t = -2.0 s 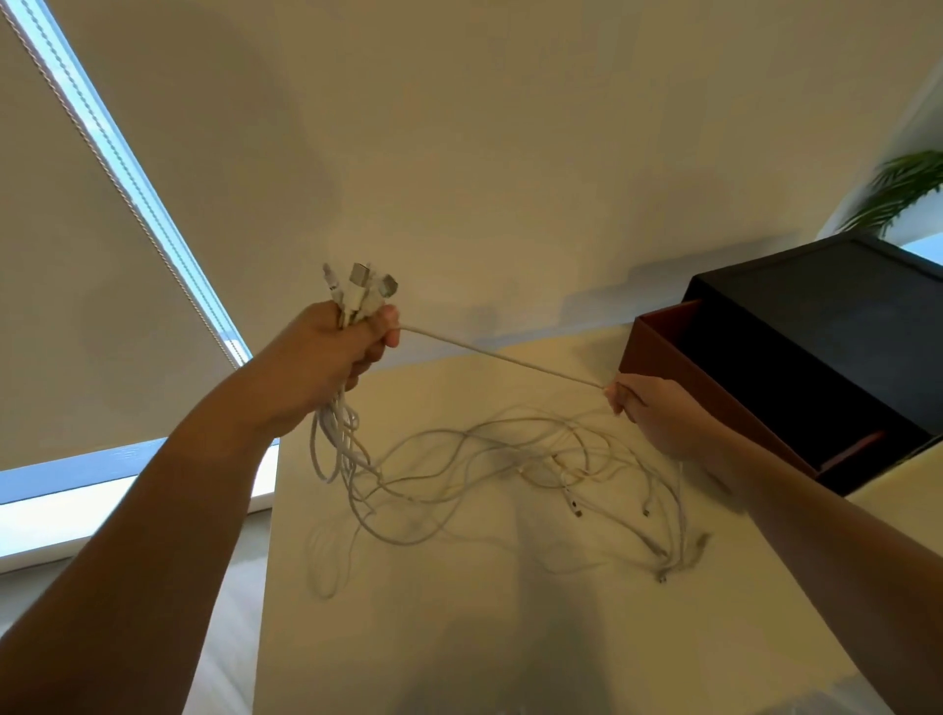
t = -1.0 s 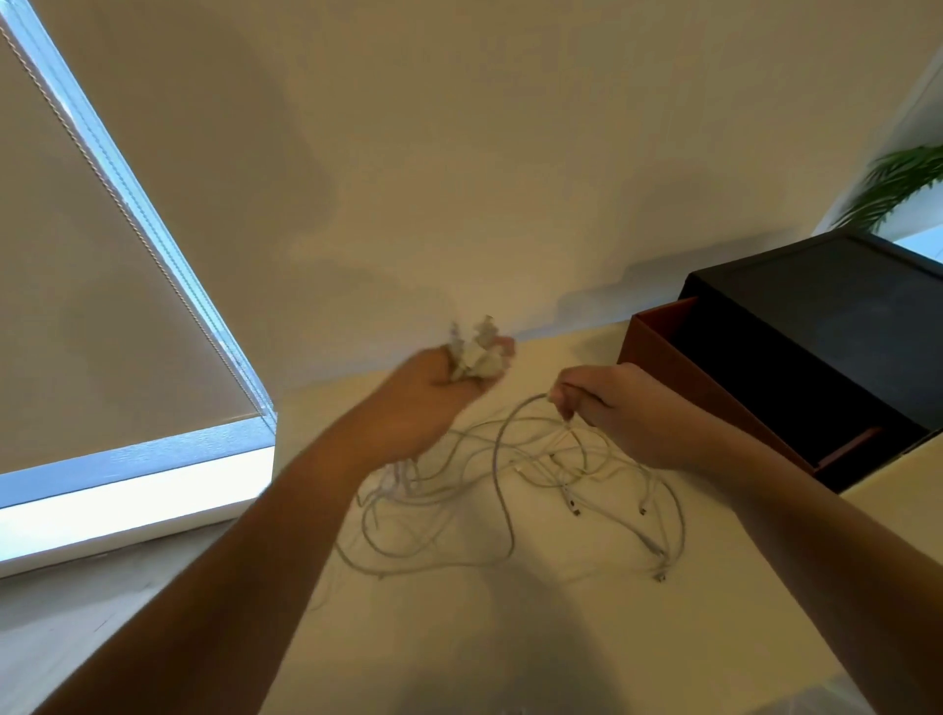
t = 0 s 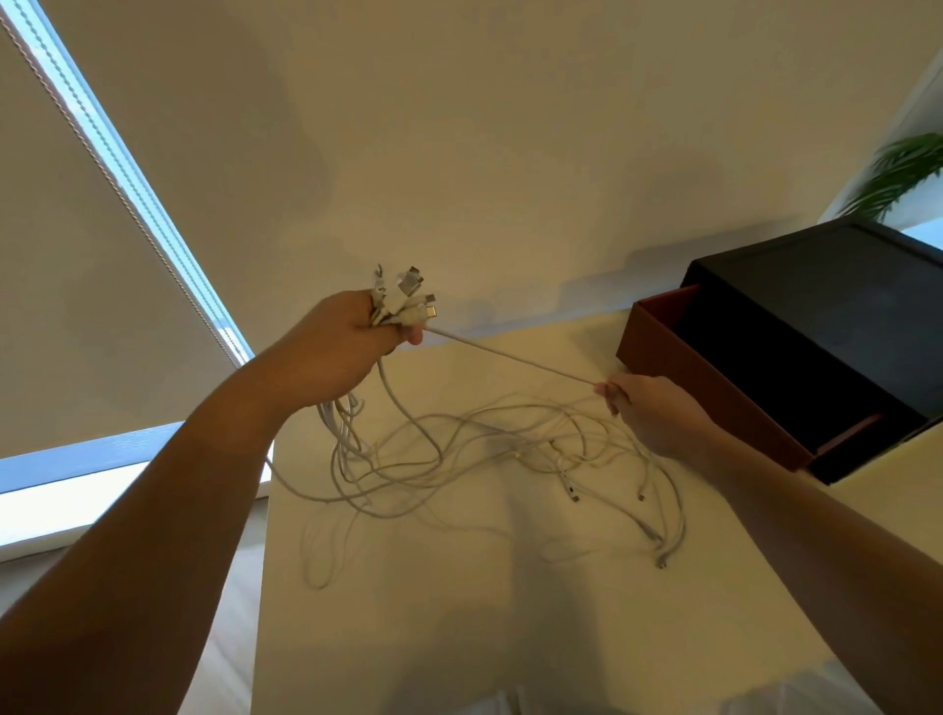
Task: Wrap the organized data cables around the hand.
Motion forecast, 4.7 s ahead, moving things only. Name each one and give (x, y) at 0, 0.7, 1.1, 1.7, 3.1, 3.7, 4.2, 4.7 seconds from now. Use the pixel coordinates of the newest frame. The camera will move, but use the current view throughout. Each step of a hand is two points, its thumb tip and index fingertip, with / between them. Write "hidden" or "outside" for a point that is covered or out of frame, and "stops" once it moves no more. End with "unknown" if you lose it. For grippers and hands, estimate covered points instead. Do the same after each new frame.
bundle of white data cables: (383, 464) (371, 452) (384, 428) (397, 394) (403, 374) (396, 388) (396, 383) (380, 368)
left hand: (410, 317)/(417, 340) (383, 278)/(397, 289) (429, 273)/(385, 308) (360, 211)/(318, 264) (264, 79)/(241, 189) (224, 88)/(210, 188) (212, 75)/(202, 184) (115, 19)/(134, 163)
right hand: (603, 380)/(617, 414) (648, 417)/(626, 396) (408, 445)/(419, 346) (401, 432)/(411, 440) (489, 403)/(481, 388) (452, 482)/(454, 440) (454, 467)/(445, 476) (571, 500)/(557, 466)

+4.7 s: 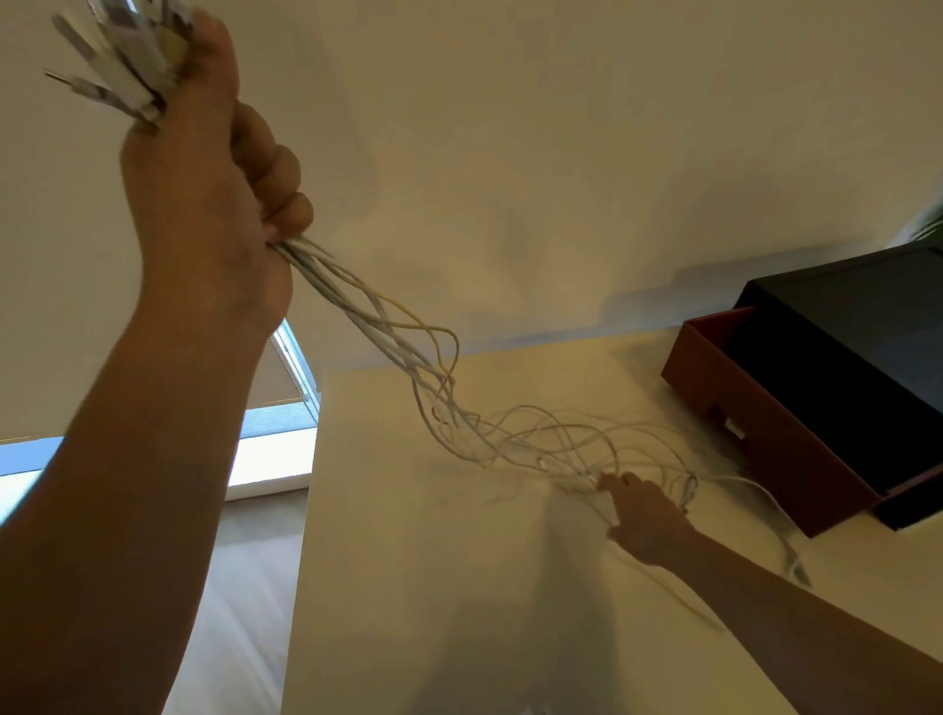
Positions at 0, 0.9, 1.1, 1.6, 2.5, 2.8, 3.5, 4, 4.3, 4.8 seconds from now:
bundle of white data cables: (430, 376) (439, 389) (441, 390) (424, 426) (456, 467) (415, 461) (396, 431) (393, 411) (398, 434) (390, 432)
left hand: (229, 46)/(233, 176) (231, 75)/(244, 194) (211, 92)/(227, 197) (310, 108)/(284, 193) (506, 371)/(503, 395) (438, 297)/(444, 319) (347, 222)/(366, 241) (301, 173)/(314, 205) (375, 223)/(385, 254) (327, 219)/(337, 246)
right hand: (609, 522)/(596, 485) (536, 485)/(529, 503) (580, 492)/(571, 504) (579, 467)/(574, 473) (527, 368)/(535, 394) (558, 383)/(562, 421) (617, 424)/(629, 453) (692, 475)/(684, 479) (589, 438)/(605, 367) (573, 355)/(588, 390)

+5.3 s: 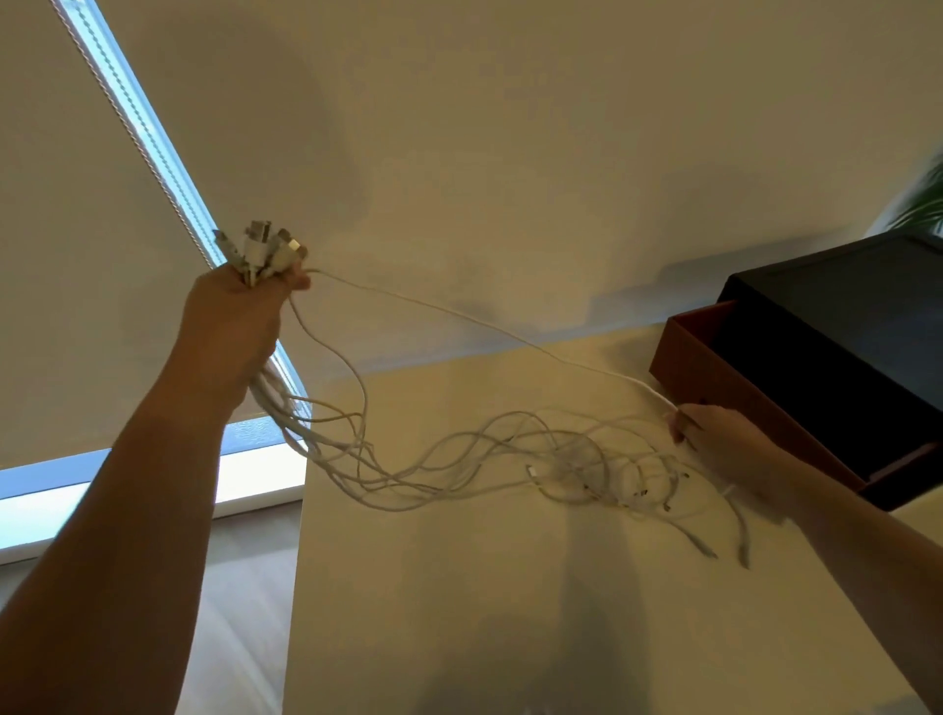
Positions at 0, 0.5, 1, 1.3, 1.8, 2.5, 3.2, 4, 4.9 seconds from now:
bundle of white data cables: (368, 457) (462, 472) (441, 483) (428, 487) (404, 492) (426, 481) (452, 485) (446, 482) (423, 491)
left hand: (297, 254)/(307, 277) (523, 364)/(530, 396) (479, 383)/(481, 400) (454, 388)/(441, 402) (407, 349)/(397, 362) (450, 319)/(448, 308) (494, 399)/(493, 424) (490, 381)/(500, 405) (435, 378)/(430, 396)
right hand: (676, 418)/(677, 447) (541, 370)/(569, 407) (547, 386)/(557, 402) (564, 387)/(560, 388) (608, 375)/(623, 391) (589, 393)/(621, 426) (557, 373)/(585, 391) (549, 375)/(595, 396) (590, 358)/(627, 382)

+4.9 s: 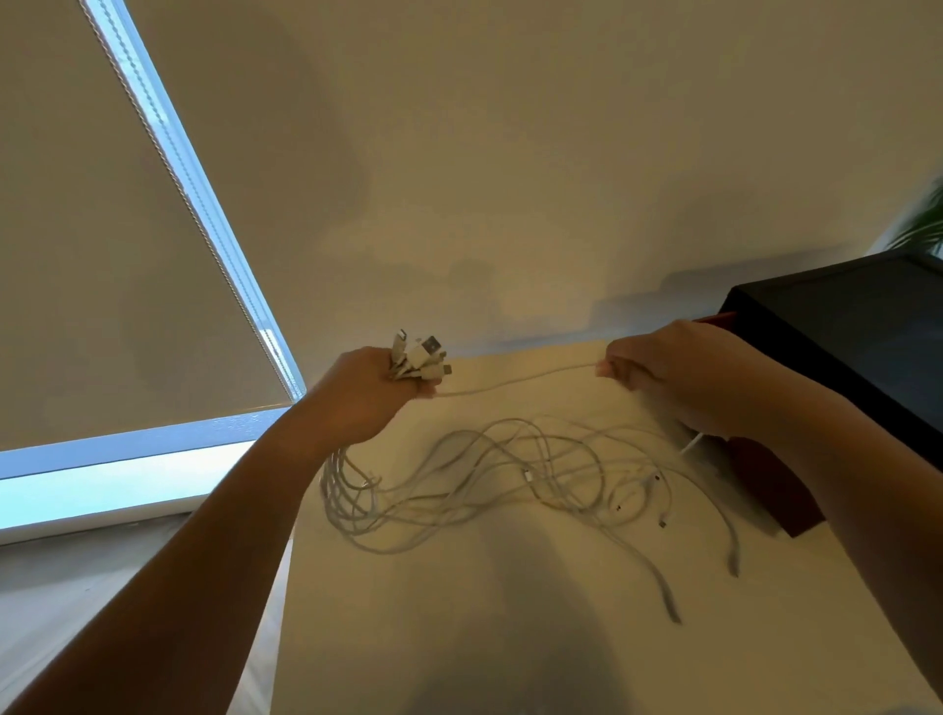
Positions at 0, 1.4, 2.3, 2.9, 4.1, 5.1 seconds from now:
bundle of white data cables: (427, 486) (402, 482) (474, 478) (464, 476) (451, 483) (463, 475)
left hand: (443, 375)/(436, 393) (386, 325)/(382, 350) (503, 372)/(514, 398) (501, 383)/(522, 389) (467, 348)/(481, 363) (494, 379)/(496, 386)
right hand: (599, 361)/(634, 387) (661, 383)/(680, 421) (550, 379)/(581, 415) (547, 395)/(565, 429) (576, 380)/(578, 402) (599, 360)/(604, 397)

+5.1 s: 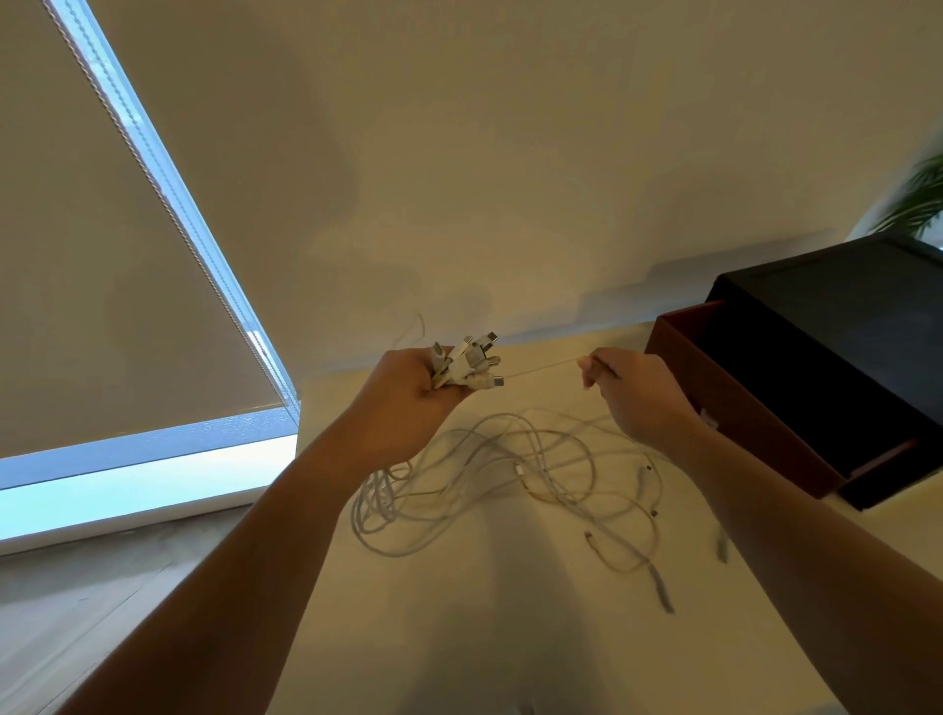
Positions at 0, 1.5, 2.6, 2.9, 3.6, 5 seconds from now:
bundle of white data cables: (449, 472) (425, 486) (424, 471) (407, 475) (385, 446) (412, 415)
left hand: (477, 375)/(479, 382) (415, 328)/(424, 336) (441, 319)/(438, 333) (415, 309)/(437, 294) (416, 284)/(390, 337) (385, 293)/(387, 302)
right hand: (583, 353)/(590, 389) (579, 433)/(569, 477) (550, 470)/(549, 494) (588, 447)/(580, 465) (403, 484)/(395, 400) (537, 387)/(564, 410)

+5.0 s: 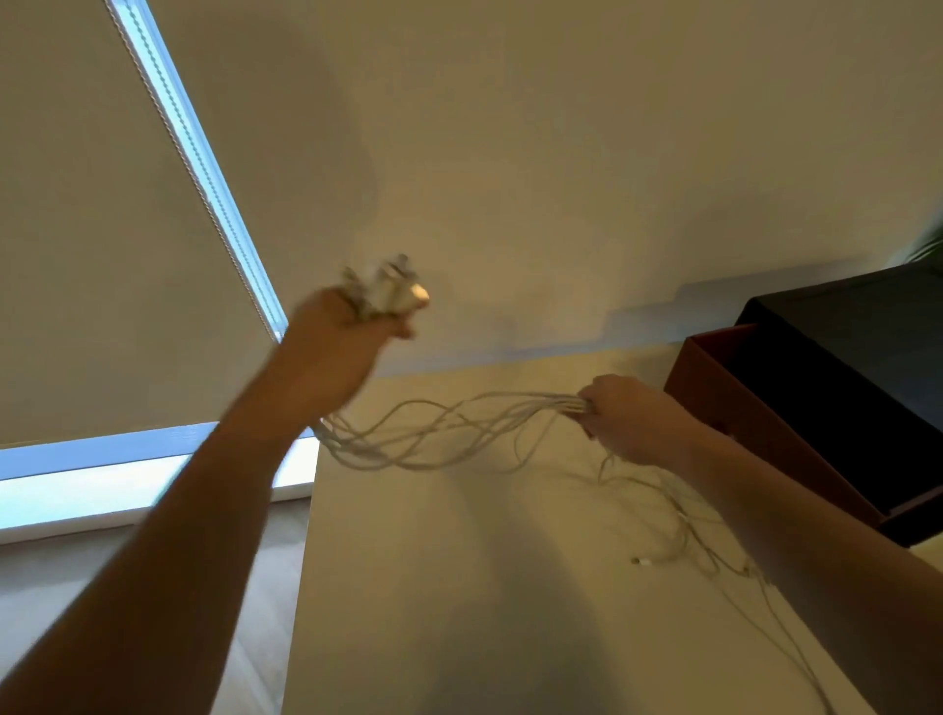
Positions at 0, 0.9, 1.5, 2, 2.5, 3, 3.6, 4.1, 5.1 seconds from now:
bundle of white data cables: (442, 427) (401, 220) (462, 288) (529, 357) (487, 375) (555, 430) (574, 425) (552, 399) (567, 474)
left hand: (426, 307)/(427, 316) (323, 188)/(343, 176) (421, 280)/(437, 281) (502, 345)/(509, 368) (465, 364)/(475, 370) (586, 413)/(596, 395) (581, 425)/(584, 432) (559, 394)/(554, 410) (613, 524)/(614, 532)
right hand: (565, 405)/(593, 430) (615, 458)/(638, 477) (777, 495)/(799, 499) (837, 479)/(834, 467) (707, 571)/(700, 558) (649, 487)/(652, 496) (667, 511)/(662, 468) (921, 515)/(917, 492) (619, 517)/(628, 515)

